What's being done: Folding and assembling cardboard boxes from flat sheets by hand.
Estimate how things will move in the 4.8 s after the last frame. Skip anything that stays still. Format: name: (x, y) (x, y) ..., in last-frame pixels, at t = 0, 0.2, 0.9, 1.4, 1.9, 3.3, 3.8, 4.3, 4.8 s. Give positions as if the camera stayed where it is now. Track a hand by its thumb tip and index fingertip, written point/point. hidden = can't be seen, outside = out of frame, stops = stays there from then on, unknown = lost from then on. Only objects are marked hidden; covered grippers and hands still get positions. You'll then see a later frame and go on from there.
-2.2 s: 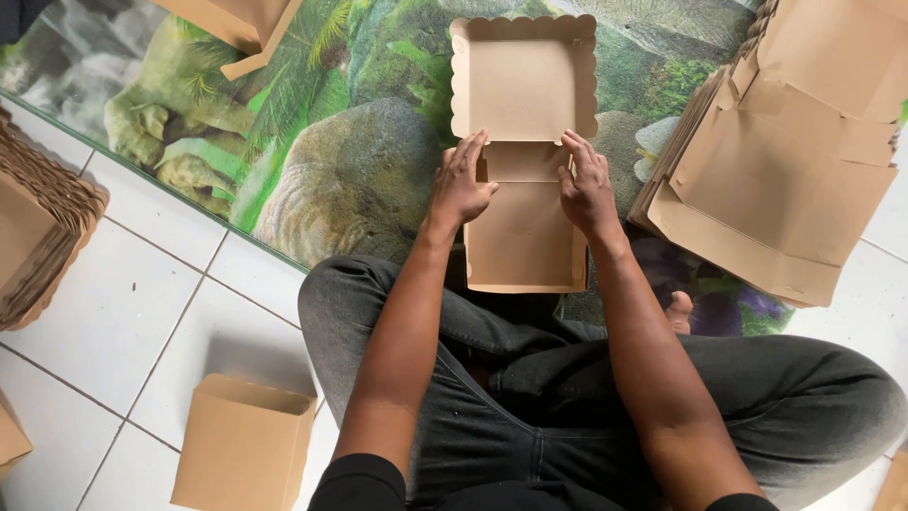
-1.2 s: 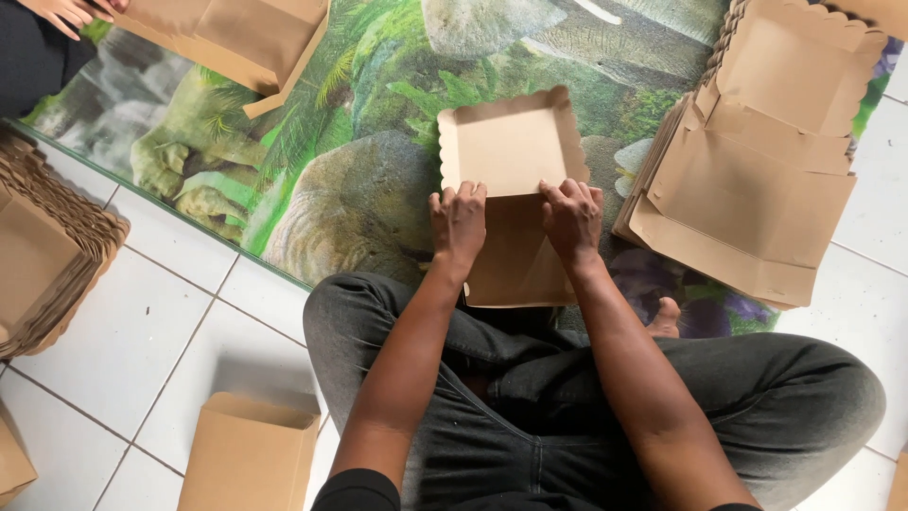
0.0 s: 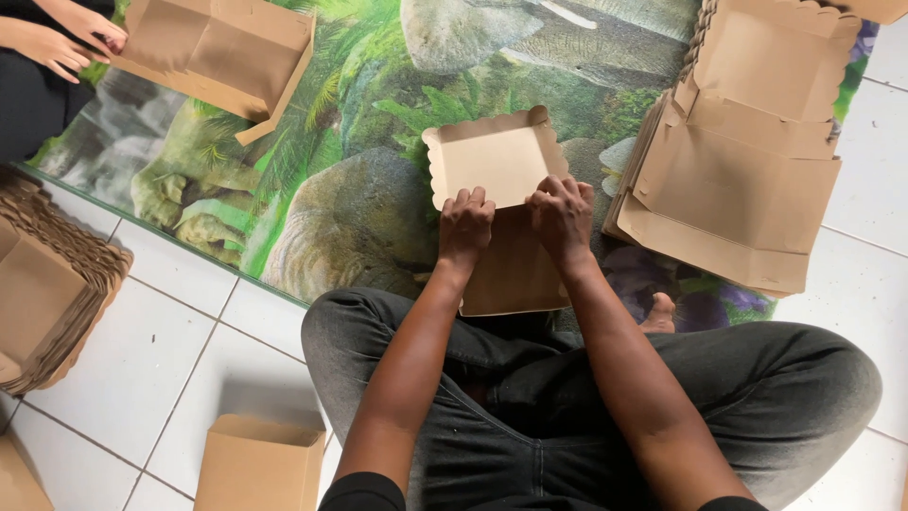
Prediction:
left hand: (481, 212)/(485, 220) (477, 214)/(481, 219) (462, 210)/(463, 212) (456, 211)/(466, 216) (460, 209)/(466, 213) (550, 203)/(548, 209) (548, 213)/(549, 209) (555, 218)/(555, 213) (553, 208)/(552, 205)
right hand: (528, 200)/(535, 205) (531, 210)/(535, 205) (544, 205)/(540, 198) (539, 195)/(541, 202) (541, 194)/(547, 203) (565, 219)/(578, 199) stops

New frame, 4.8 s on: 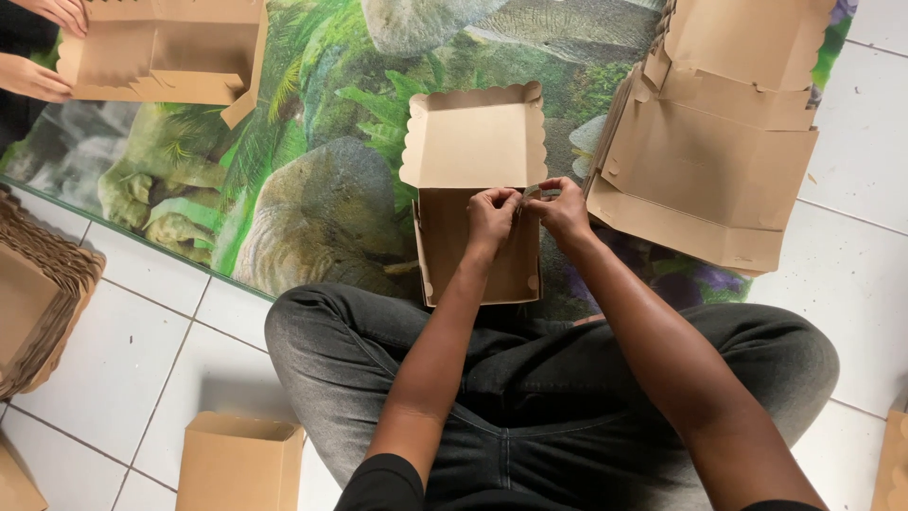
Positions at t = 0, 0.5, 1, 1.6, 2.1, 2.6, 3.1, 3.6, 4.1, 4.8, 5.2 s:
left hand: (520, 195)/(519, 193) (530, 200)/(527, 198) (534, 206)/(531, 200) (539, 212)/(538, 205) (537, 208)/(537, 203) (532, 215)/(538, 219) (408, 211)/(410, 214) (435, 206)/(416, 206) (433, 220)/(427, 211) (426, 218)/(421, 204) (422, 217)/(417, 207)
right hand: (527, 205)/(541, 186) (531, 206)/(546, 190) (536, 206)/(538, 198) (538, 209)/(543, 201) (540, 200)/(540, 200) (523, 205)/(536, 200) (540, 211)/(537, 203) (530, 195)/(569, 175) (421, 206)/(433, 207) (429, 210)/(433, 208) (429, 212)/(432, 210)

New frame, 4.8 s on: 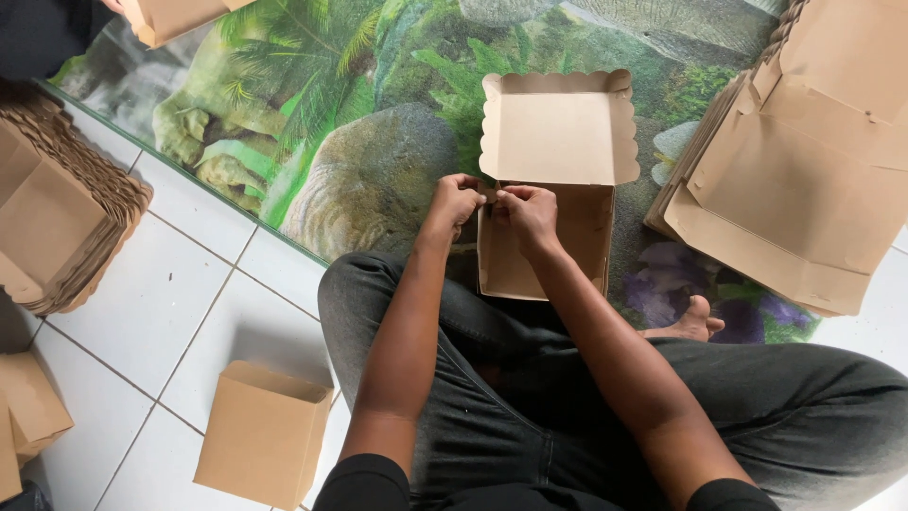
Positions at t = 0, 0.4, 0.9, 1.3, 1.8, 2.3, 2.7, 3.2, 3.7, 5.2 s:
brown cardboard box with scalloped lid: (552, 185) (551, 184) (549, 182) (552, 181) (554, 183) (554, 187) (556, 184) (549, 187) (559, 163) (562, 177)
left hand: (488, 199)/(485, 184) (489, 198)/(483, 187) (484, 194)/(485, 185) (501, 186)/(486, 184) (495, 192)/(490, 192) (497, 199)/(492, 208) (494, 201)/(493, 205) (491, 109)/(474, 123) (506, 88)/(500, 73) (521, 94)/(515, 78)
right hand: (497, 192)/(500, 190) (496, 193)/(498, 192) (496, 194)/(495, 189) (495, 194)/(498, 189) (506, 202)/(519, 206) (510, 207)/(518, 208) (516, 211)/(518, 216) (620, 153)/(646, 121) (646, 88)/(675, 56) (664, 89)/(669, 94)

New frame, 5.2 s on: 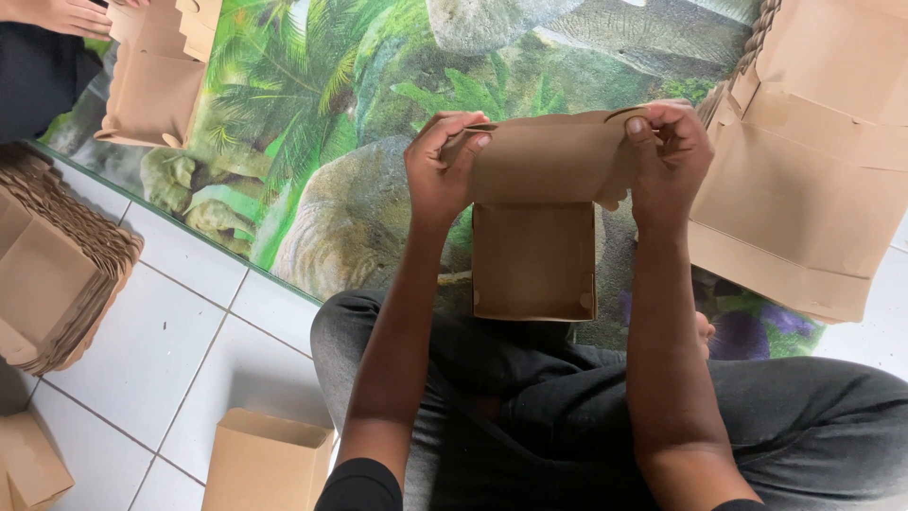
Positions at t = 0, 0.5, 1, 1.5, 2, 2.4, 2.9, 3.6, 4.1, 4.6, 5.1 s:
left hand: (491, 132)/(483, 117) (490, 134)/(460, 106) (623, 111)/(621, 107) (608, 127)/(610, 123) (600, 126)/(600, 124) (606, 130)/(606, 126) (610, 131)/(613, 128) (611, 125)/(611, 122) (611, 130)/(617, 128) (608, 125)/(611, 128) (598, 123)/(603, 127)
right hand: (635, 115)/(641, 120) (618, 131)/(639, 104) (632, 126)/(654, 99) (623, 124)/(646, 96) (615, 124)/(643, 96) (626, 123)/(657, 99) (628, 124)/(643, 115) (627, 120)/(637, 117) (628, 131)/(637, 118) (621, 135)/(627, 107) (615, 133)/(623, 101)

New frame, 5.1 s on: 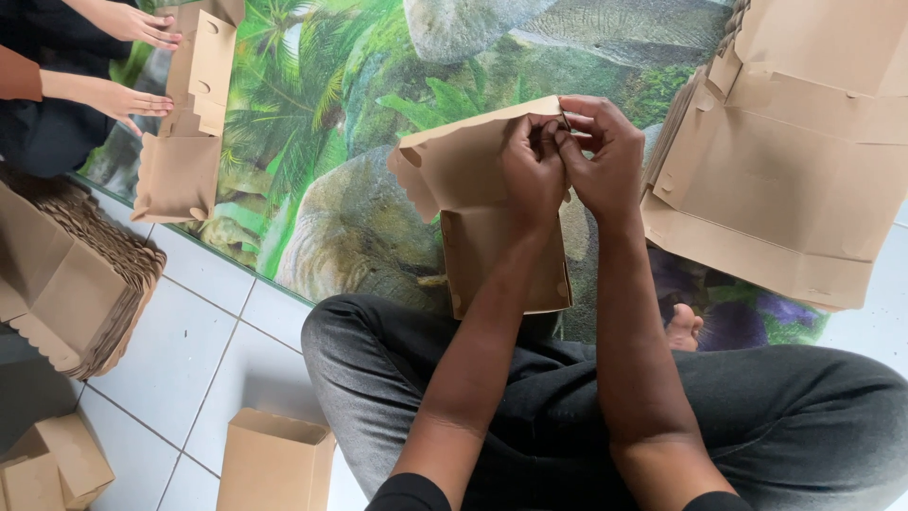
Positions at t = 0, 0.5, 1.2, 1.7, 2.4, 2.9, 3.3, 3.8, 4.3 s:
brown cardboard box with scalloped lid: (497, 204) (494, 211) (460, 219) (461, 215) (461, 212) stops
left hand: (549, 122)/(554, 126) (522, 190)/(522, 182) (389, 169)/(371, 150) (397, 166)/(382, 143) (403, 166)/(383, 151) (395, 169)/(378, 156) (396, 173)/(380, 158) (403, 168)/(384, 163) (389, 171)/(386, 174)
right hand: (561, 131)/(562, 99) (574, 127)/(567, 115) (402, 180)/(414, 170) (417, 160)/(412, 157) (404, 172)/(402, 168) (401, 173)/(397, 162) (402, 171)/(397, 164) (419, 170)/(411, 168) (412, 169)/(416, 165)

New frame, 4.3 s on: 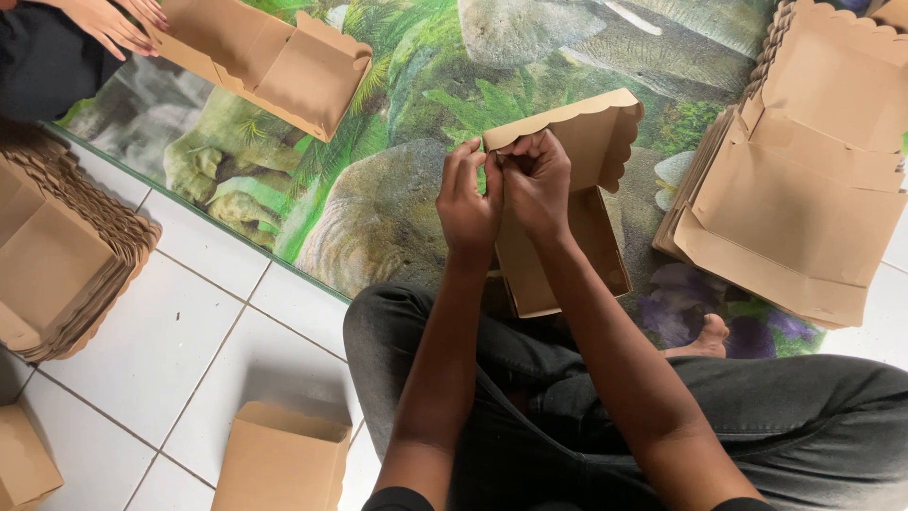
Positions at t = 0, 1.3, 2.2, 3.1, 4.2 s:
brown cardboard box with scalloped lid: (560, 200) (581, 231) (568, 218) (571, 211) (569, 235)
left hand: (488, 156)/(486, 158) (521, 169)/(504, 141) (503, 197)/(508, 200) (507, 201)/(514, 197) (492, 162)/(519, 177)
right hand: (502, 158)/(513, 154) (660, 178)/(676, 148) (630, 199)/(625, 195) (623, 202)/(622, 196) (625, 209)/(631, 189)

